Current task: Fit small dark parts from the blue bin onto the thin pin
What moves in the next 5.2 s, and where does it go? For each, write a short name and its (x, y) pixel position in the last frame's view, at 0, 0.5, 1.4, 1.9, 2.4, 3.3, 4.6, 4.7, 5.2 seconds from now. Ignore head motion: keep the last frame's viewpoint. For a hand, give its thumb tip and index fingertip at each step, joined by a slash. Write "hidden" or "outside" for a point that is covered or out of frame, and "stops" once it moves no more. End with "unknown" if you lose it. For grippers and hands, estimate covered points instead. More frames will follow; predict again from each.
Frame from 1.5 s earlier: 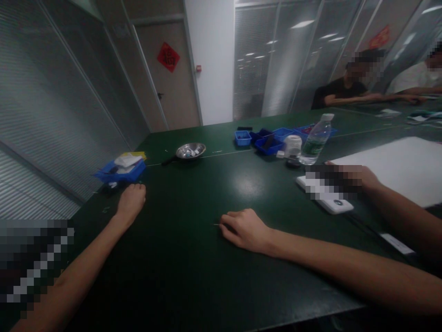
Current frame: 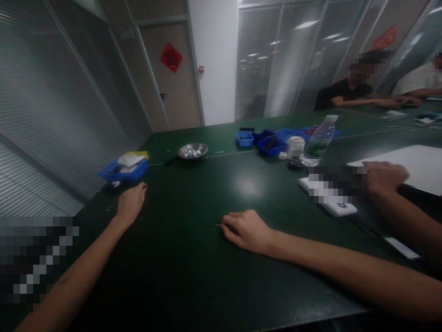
thin metal pin: (218, 225) (218, 225) (218, 225) (218, 225) (219, 222) (218, 225) (221, 214) stops
small round black part: (145, 189) (145, 189) (145, 189) (159, 184) (208, 220) (207, 224) (185, 194) (169, 189) (145, 190)
left hand: (148, 190)/(148, 187) (145, 188)/(143, 184) (128, 187)/(127, 174) (159, 187)/(158, 183) (210, 224)/(214, 221) (214, 230)/(219, 218) (182, 199)/(184, 193) (167, 193)/(168, 188) (137, 190)/(138, 187)
right hand: (224, 229)/(226, 230) (224, 229)/(226, 230) (224, 229)/(227, 230) (225, 229)/(226, 230) (226, 226)/(228, 227) (225, 227)/(226, 228) (229, 219)/(228, 221) stops

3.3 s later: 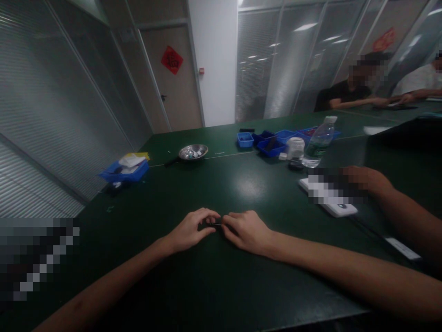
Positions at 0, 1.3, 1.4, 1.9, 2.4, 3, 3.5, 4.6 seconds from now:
thin metal pin: (218, 225) (221, 215) (221, 215) (221, 217) stops
small round black part: (208, 224) (185, 195) (170, 190) (146, 191) stops
left hand: (215, 231)/(219, 218) (182, 199)/(185, 194) (168, 194)/(169, 189) (137, 191)/(139, 188) (134, 190)/(132, 191) (136, 189)/(133, 187) (144, 190)/(142, 187) (145, 193)/(143, 189)
right hand: (225, 228)/(227, 228) (230, 219)/(228, 222) (229, 219)/(228, 222) (229, 221)/(227, 223) stops

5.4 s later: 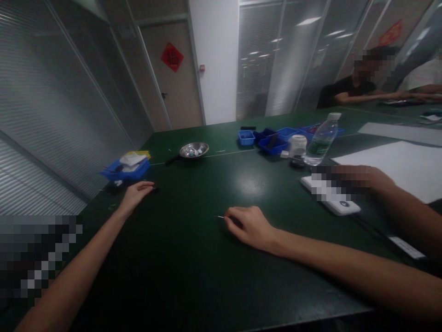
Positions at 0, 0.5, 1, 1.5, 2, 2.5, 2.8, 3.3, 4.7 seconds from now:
thin metal pin: (221, 217) (221, 219) (222, 222) (222, 224) (221, 223) (220, 223) (220, 224) (217, 228) (217, 223)
small round black part: (155, 189) (213, 221) (211, 222) (211, 222) (212, 223) (211, 222) (211, 225) (211, 227) (156, 189)
left hand: (155, 188)/(155, 185) (214, 219)/(217, 215) (211, 226)/(219, 215) (213, 227)/(219, 214) (212, 225)/(220, 214) (212, 226)/(219, 210) (213, 230)/(221, 215) (213, 232)/(222, 215) (157, 191)/(161, 188)
right hand: (228, 221)/(227, 223) (229, 223)/(227, 220) (229, 226)/(228, 223) (230, 228)/(229, 225) (229, 228)/(228, 225) (229, 227)/(228, 226) (228, 229)/(227, 226) (225, 231)/(223, 228) (224, 227)/(223, 225)

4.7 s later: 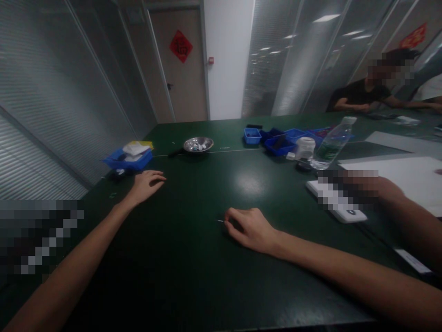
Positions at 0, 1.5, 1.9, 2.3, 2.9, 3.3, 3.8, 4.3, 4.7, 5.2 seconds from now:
small round black part: (160, 181) (156, 179) (156, 179) (156, 179) (156, 179) (156, 179) (157, 178) (157, 178) (169, 181) (216, 217)
left hand: (161, 183)/(164, 181) (147, 176)/(147, 172) (149, 176)/(149, 173) (155, 177)/(153, 175) (155, 179)/(155, 177) (156, 184)/(159, 180) (158, 183)/(159, 178) (157, 182)/(158, 178) (167, 184)/(171, 181) (210, 219)/(215, 216)

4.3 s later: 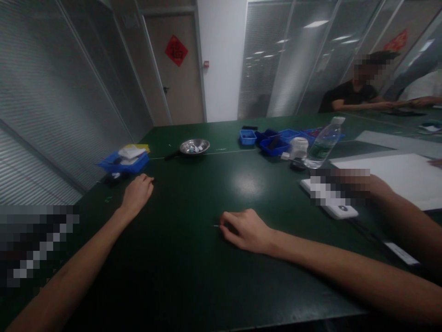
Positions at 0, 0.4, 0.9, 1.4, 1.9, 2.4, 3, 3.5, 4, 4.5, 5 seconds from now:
thin metal pin: (217, 226) (218, 223) (220, 217) (220, 218) (219, 221) (217, 224) (217, 222) (219, 219) (218, 219) (215, 220) (212, 220)
small round black part: (153, 181) (166, 183) (211, 217) (212, 218) (212, 222) (213, 223) (210, 210) (206, 230) (155, 184) (148, 187) (151, 189)
tiny green part: hidden hidden hidden (212, 217) hidden hidden (203, 239) hidden hidden hidden hidden
left hand: (153, 185)/(154, 180) (163, 186)/(167, 183) (206, 219)/(211, 216) (208, 220)/(214, 212) (209, 222)/(216, 211) (213, 229)/(218, 215) (209, 214)/(214, 206) (204, 236)/(213, 226) (156, 187)/(156, 181) (144, 190)/(145, 186) (145, 192)/(143, 192)
right hand: (225, 231)/(224, 227) (225, 227)/(224, 224) (227, 223)/(226, 219) (227, 224)/(226, 220) (226, 226)/(224, 223) (224, 228)/(222, 224) (225, 227)/(223, 224) (228, 223)/(226, 220) (226, 224)/(225, 222) (223, 226)/(222, 223) (219, 226)/(219, 224)

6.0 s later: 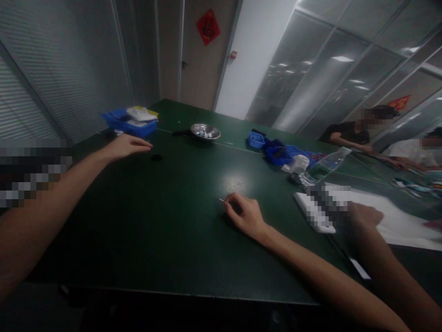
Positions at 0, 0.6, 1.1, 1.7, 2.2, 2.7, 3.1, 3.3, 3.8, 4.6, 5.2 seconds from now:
thin metal pin: (222, 200) (223, 201) (222, 201) (222, 201) (223, 201) (222, 203) (223, 206) (223, 207) (222, 207) (220, 209) (228, 199)
small round black part: (157, 158) (159, 157) (160, 158) (164, 156) (171, 158) (214, 206) (213, 205) (214, 206) (212, 206) (216, 207) (213, 211)
left hand: (149, 150)/(149, 146) (158, 157)/(159, 153) (158, 158)/(159, 155) (162, 157)/(165, 154) (167, 160)/(174, 156) (214, 210)/(217, 209) (215, 210)/(217, 203) (214, 210)/(218, 203) (211, 210)/(220, 202) (214, 213)/(224, 204) (218, 217)/(226, 205)

